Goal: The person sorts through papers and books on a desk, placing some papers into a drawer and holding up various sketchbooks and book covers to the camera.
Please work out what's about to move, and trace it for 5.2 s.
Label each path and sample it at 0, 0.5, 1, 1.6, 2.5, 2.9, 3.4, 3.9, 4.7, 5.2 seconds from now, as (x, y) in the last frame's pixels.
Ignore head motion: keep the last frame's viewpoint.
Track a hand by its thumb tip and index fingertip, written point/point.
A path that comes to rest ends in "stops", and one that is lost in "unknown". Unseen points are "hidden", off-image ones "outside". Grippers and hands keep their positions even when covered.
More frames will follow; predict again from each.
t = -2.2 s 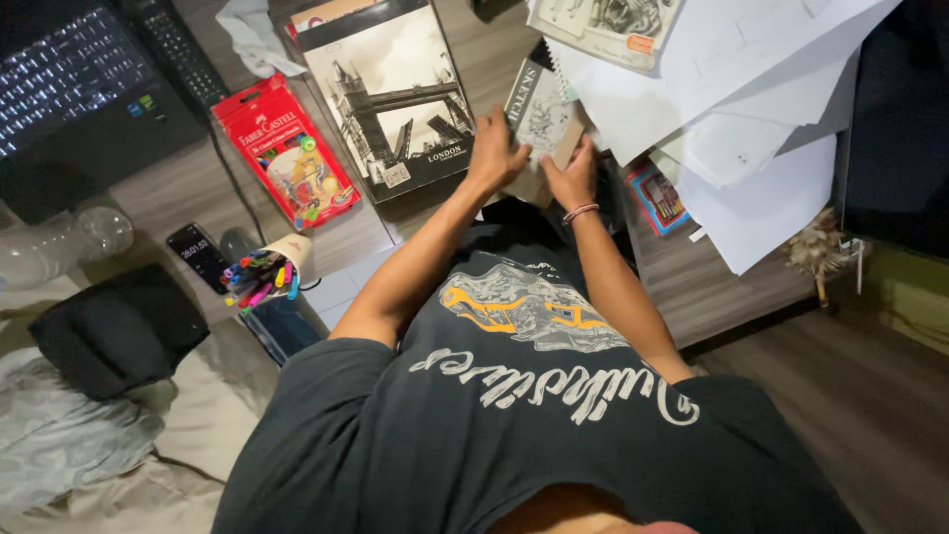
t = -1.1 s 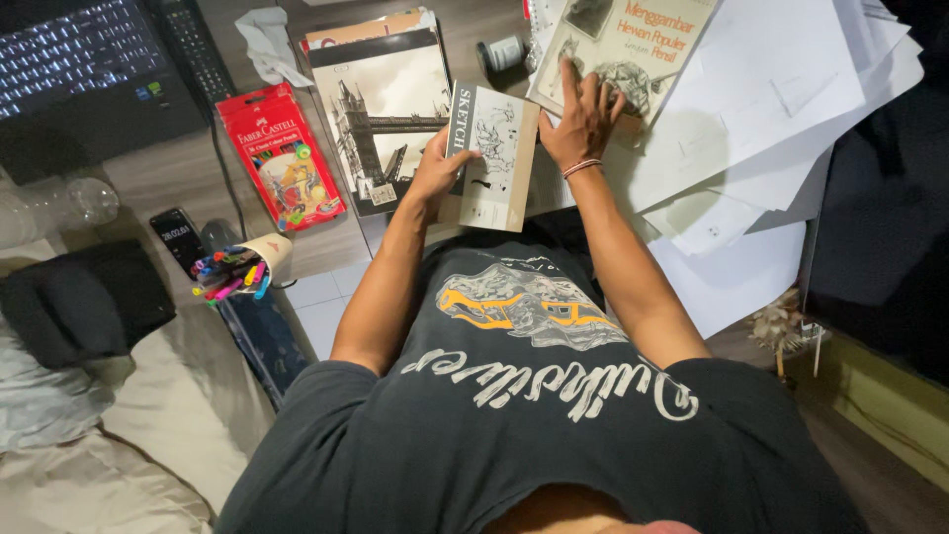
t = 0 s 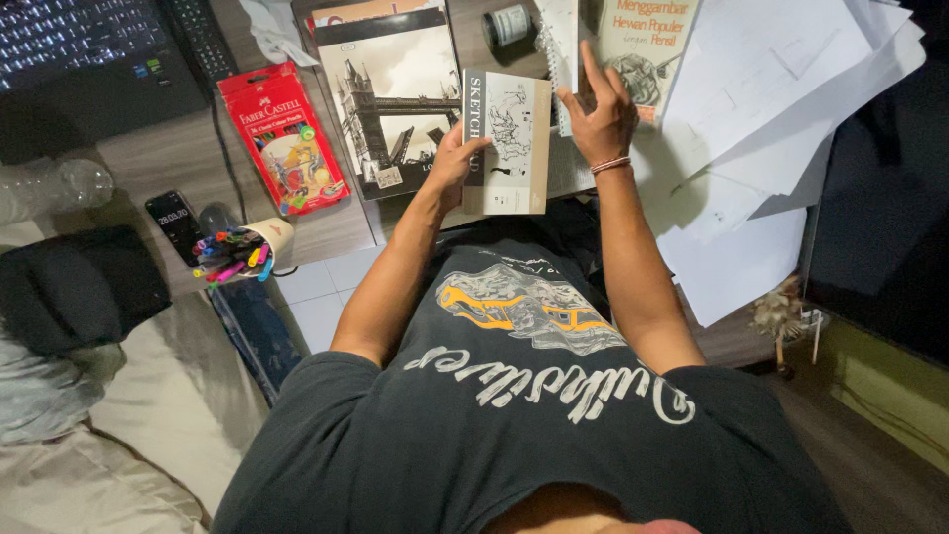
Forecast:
small sketchbook with gray spine: (506, 144) (486, 138) (449, 212) hidden hidden hidden hidden hidden hidden hidden
animal drawing book with orange title: (638, 44) (574, 67) (453, 122) (397, 105) (414, 96) stops
small jar with black lid: (509, 25) (509, 25) (509, 25) (509, 25) (468, 52) (512, 117) (740, 251) outside outside outside
left hand: (490, 141)/(493, 123) (471, 127)/(476, 114) (442, 155)/(436, 131) (374, 136)/(317, 84) (429, 113)/(419, 63) (508, 153)/(504, 84) (707, 279)/(760, 226) outside outside outside
right hand: (568, 93)/(594, 50) (577, 137)/(587, 99) (444, 250)/(438, 207) (440, 149)/(450, 110) (478, 79)/(469, 32) (498, 134)/(527, 87) (706, 260)/(769, 224) outside outside outside

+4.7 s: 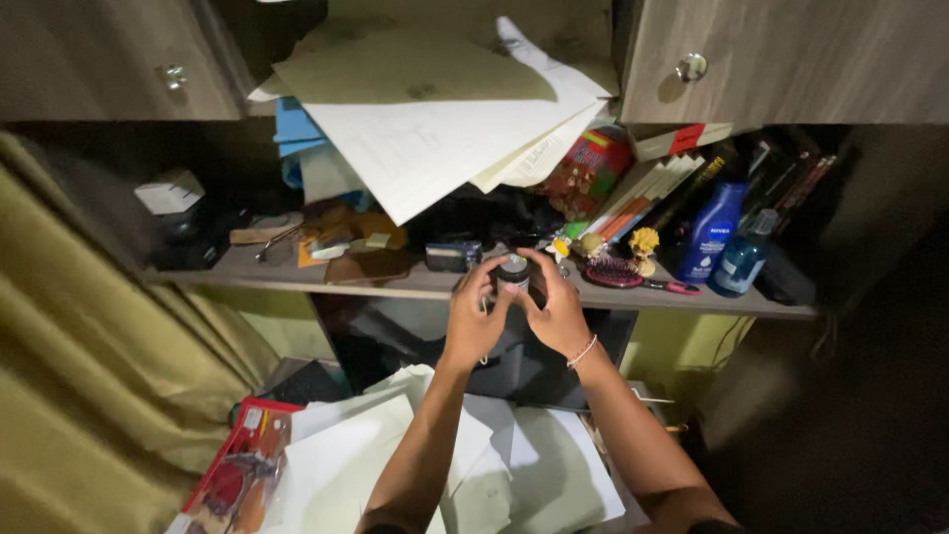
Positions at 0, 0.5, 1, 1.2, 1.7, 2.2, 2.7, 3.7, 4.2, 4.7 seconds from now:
small jar with black lid: (512, 274) (507, 251) (509, 246) (509, 249) hidden hidden hidden hidden hidden hidden
perforated sheet with blue marks: (319, 482) (319, 482) (319, 482) (319, 482) (319, 482) (319, 482) (319, 482) outside outside outside
large white sheet with faint sketches: (389, 445) (389, 445) (389, 445) (389, 445) (389, 445) (389, 445) (389, 445) (389, 445) (391, 466) (422, 482)
left hand: (512, 285)/(509, 256) (504, 264)/(500, 236) (505, 268)/(486, 231) (501, 305)/(469, 268) (458, 492)/(431, 455) outside outside outside outside outside
right hand: (508, 289)/(519, 251) (511, 275)/(516, 226) (510, 273)/(531, 217) (520, 317)/(555, 264) (482, 496)/(494, 424) outside outside outside/(305, 510) outside/(355, 509) outside/(430, 489)

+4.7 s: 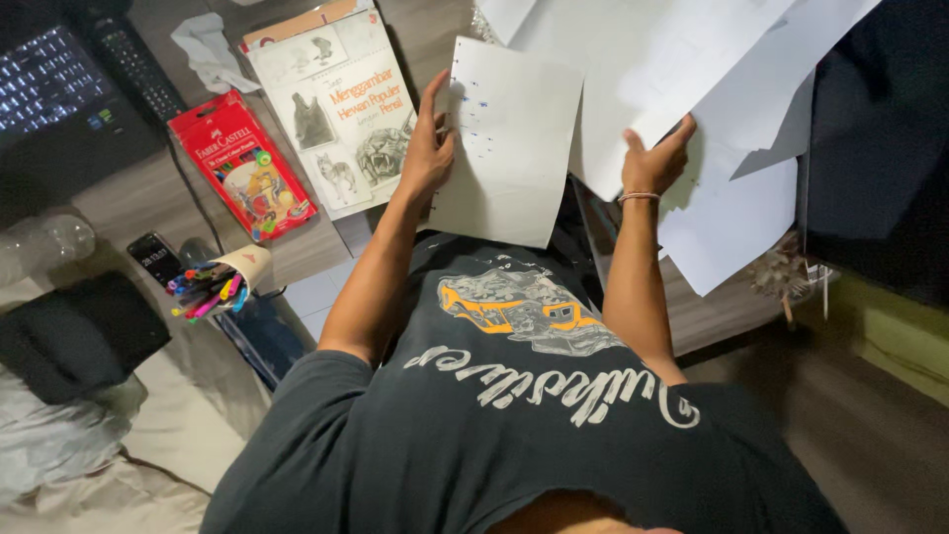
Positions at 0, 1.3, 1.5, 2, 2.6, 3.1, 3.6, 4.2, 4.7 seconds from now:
large white sheet with faint sketches: (660, 67) (525, 116) (495, 121) (492, 124) (512, 118) (505, 111) (501, 109) (498, 99) (481, 101)
creased blank white sheet: hidden (653, 99) (653, 99) (657, 72) (659, 53) (660, 44) (664, 65) (667, 51) (707, 32)
left hand: (452, 137)/(445, 77) (401, 110)/(452, 104) (460, 144)/(437, 114) (453, 148)/(436, 111) (468, 149)/(460, 113) (459, 148)/(451, 120) (454, 141)/(444, 110) (450, 138)/(444, 105) (447, 136)/(435, 102)
right hand: (626, 132)/(688, 115) (605, 145)/(624, 125) (571, 156)/(586, 135) (627, 100)/(685, 88) (664, 90)/(699, 50) (662, 85)/(719, 41) (698, 99)/(729, 50) (749, 47)/(754, 14) (873, 66)/(853, 95)

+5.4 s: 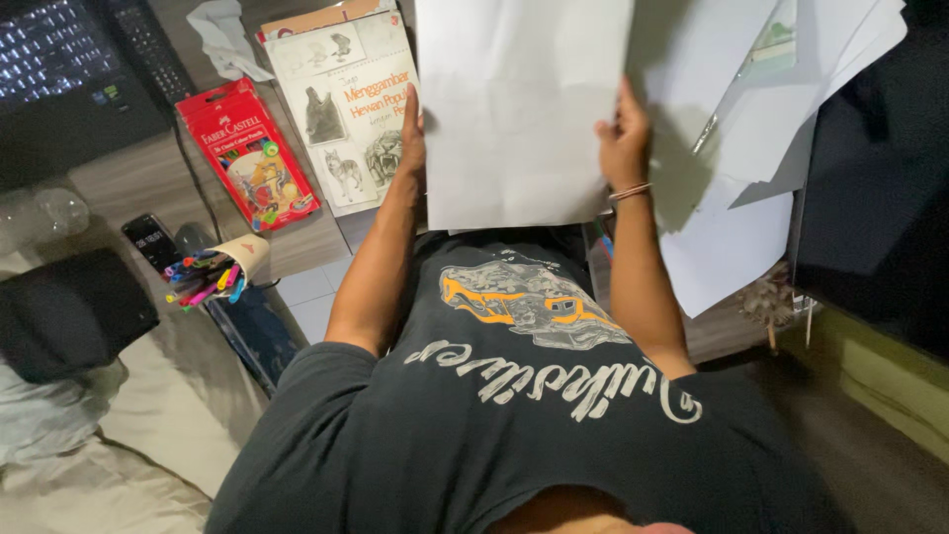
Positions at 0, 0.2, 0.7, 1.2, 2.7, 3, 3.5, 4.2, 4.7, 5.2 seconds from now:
paper pack in clear plastic sleeve: (704, 67) (704, 67) (681, 64) (788, 67) (530, 107) (541, 90) (558, 68) (515, 96) (491, 134) (478, 207)
spiral-bound booklet with building cover: (774, 39) (774, 39) (774, 39) (774, 39) (774, 39) (774, 39) outside (764, 53) (801, 154) (551, 192)
left hand: (411, 100)/(421, 84) (453, 141)/(448, 114) (452, 145)/(449, 115) (457, 143)/(448, 100) (469, 126)/(457, 103) (478, 124)/(457, 97) (495, 116)/(480, 95) (457, 146)/(448, 121) (447, 170)/(434, 141) (454, 133)/(466, 132)
right hand: (598, 121)/(622, 74) (580, 136)/(604, 90) (645, 110)/(727, 92) (824, 99)/(879, 95) (598, 110)/(598, 110) (618, 92)/(622, 98) (719, 35)/outside (688, 121)/(707, 90) (773, 171)/(795, 163) (587, 201)/(598, 190)

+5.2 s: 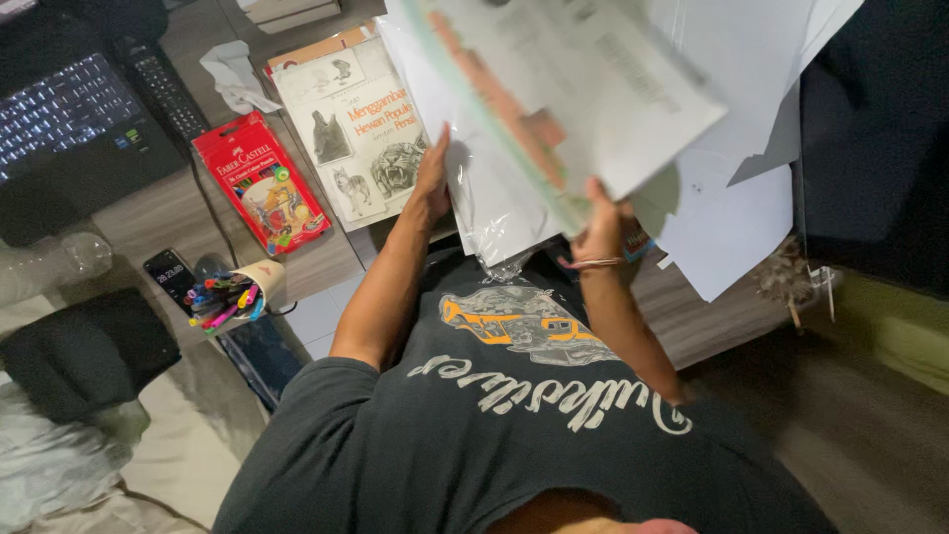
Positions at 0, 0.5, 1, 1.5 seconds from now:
paper pack in clear plastic sleeve: (486, 193) (463, 251) hidden hidden
spiral-bound booklet with building cover: (564, 89) (486, 114) (494, 114) (440, 97)
left hand: (456, 133)/(467, 135) (461, 143)/(456, 132) (447, 161)/(427, 135) (376, 176)/(362, 152)
right hand: (591, 182)/(600, 173) (517, 218)/(507, 233) (550, 108)/(592, 69) (516, 98)/(520, 60)

